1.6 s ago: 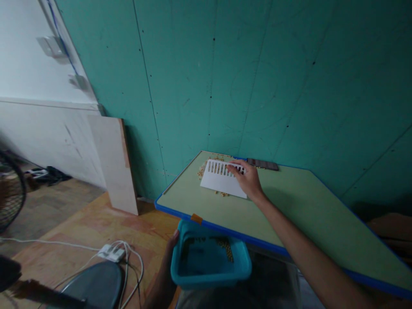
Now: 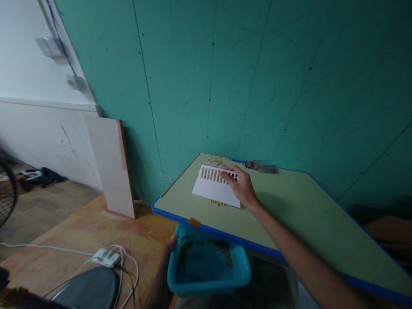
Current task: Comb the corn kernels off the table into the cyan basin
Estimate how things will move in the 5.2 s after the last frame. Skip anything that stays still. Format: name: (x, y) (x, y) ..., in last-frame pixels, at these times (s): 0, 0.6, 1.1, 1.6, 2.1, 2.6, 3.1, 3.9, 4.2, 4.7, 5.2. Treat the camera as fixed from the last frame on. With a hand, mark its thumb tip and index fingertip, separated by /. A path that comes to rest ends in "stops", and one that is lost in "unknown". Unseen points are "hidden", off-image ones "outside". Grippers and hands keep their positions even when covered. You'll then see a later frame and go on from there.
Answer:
white slotted plastic scraper: (216, 185) (213, 189) (208, 200) (206, 204) (213, 185) (246, 173) (240, 168) (229, 175) (231, 175) (238, 174) (240, 174)
cyan plastic basin: (209, 263) (210, 263) (214, 265) (217, 265) (218, 263) (217, 269) (216, 267) (218, 267) (217, 268) (217, 267) (218, 270)
left hand: (179, 234)/(191, 232) (180, 235)/(191, 231) (184, 234)/(194, 231) (188, 231)/(196, 228) (187, 233)/(199, 228) (187, 238)/(192, 232) (187, 238)/(192, 233) (189, 236)/(199, 233) (189, 241)/(199, 231) (189, 239)/(198, 232) (191, 242)/(203, 236)
right hand: (222, 173)/(221, 170) (219, 176)/(220, 175) (214, 185)/(217, 184) (212, 187)/(216, 188) (223, 172)/(224, 172) (256, 161)/(255, 163) (251, 162)/(255, 163) (238, 167)/(235, 164) (240, 167)/(237, 164) (246, 166)/(244, 164) (250, 166)/(248, 164)

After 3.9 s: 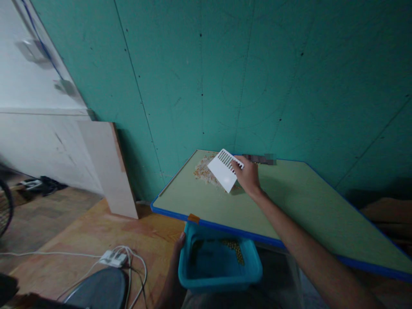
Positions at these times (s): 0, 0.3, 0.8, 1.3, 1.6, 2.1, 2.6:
white slotted plastic scraper: (225, 169) (227, 169) (234, 168) (236, 167) (238, 165) (235, 168) (234, 165)
cyan plastic basin: (219, 259) (218, 260) (218, 259) (220, 262) (219, 264) (226, 271) (237, 266)
left hand: (189, 232)/(199, 228) (189, 237)/(199, 226) (189, 235)/(198, 227) (192, 237)/(203, 231) (191, 245)/(201, 239) (198, 243)/(207, 237) (208, 245)/(214, 237)
right hand: (233, 161)/(231, 158) (236, 161)/(233, 158) (242, 159)/(240, 157) (245, 159)/(244, 157) (247, 158)/(246, 156) (245, 160)/(244, 158) (244, 158)/(242, 156)

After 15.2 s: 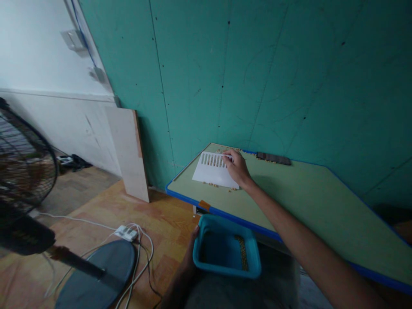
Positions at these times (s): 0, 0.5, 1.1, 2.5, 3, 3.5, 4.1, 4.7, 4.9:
white slotted plastic scraper: (214, 169) (213, 170) (212, 173) (206, 189) (221, 190) (224, 163) (222, 174) (223, 174) (225, 172)
cyan plastic basin: (226, 248) (219, 242) (214, 236) (221, 239) (224, 241) (225, 241) (222, 241) stops
left hand: (202, 225)/(210, 224) (193, 221)/(202, 219) (184, 214)/(194, 216) (188, 215)/(199, 210) (192, 214)/(204, 210) (192, 215)/(205, 212) (190, 215)/(200, 212) stops
right hand: (225, 157)/(223, 156) (224, 157)/(222, 157) (223, 159)/(222, 159) (219, 171)/(217, 171) (234, 174)/(232, 174) (238, 153)/(238, 153) (231, 165)/(229, 162) stops

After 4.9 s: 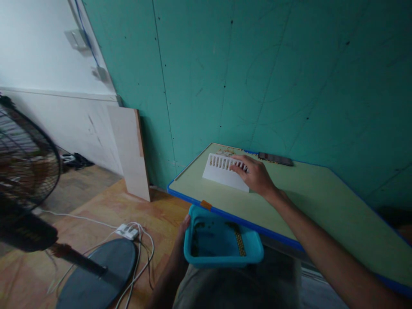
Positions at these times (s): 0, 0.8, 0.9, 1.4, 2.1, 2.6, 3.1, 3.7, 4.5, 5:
white slotted plastic scraper: (226, 172) (227, 164) (227, 164) (226, 163) (237, 157) (227, 163) (221, 168) (224, 172) (222, 177) (226, 183)
right hand: (232, 167)/(230, 159) (233, 163)/(232, 157) (234, 163)/(232, 157) (234, 163)/(233, 158) (246, 153)/(246, 150) (234, 161)/(233, 157) (229, 165)/(227, 160) (231, 161)/(229, 157) (229, 165)/(228, 163) (231, 169)/(232, 168)

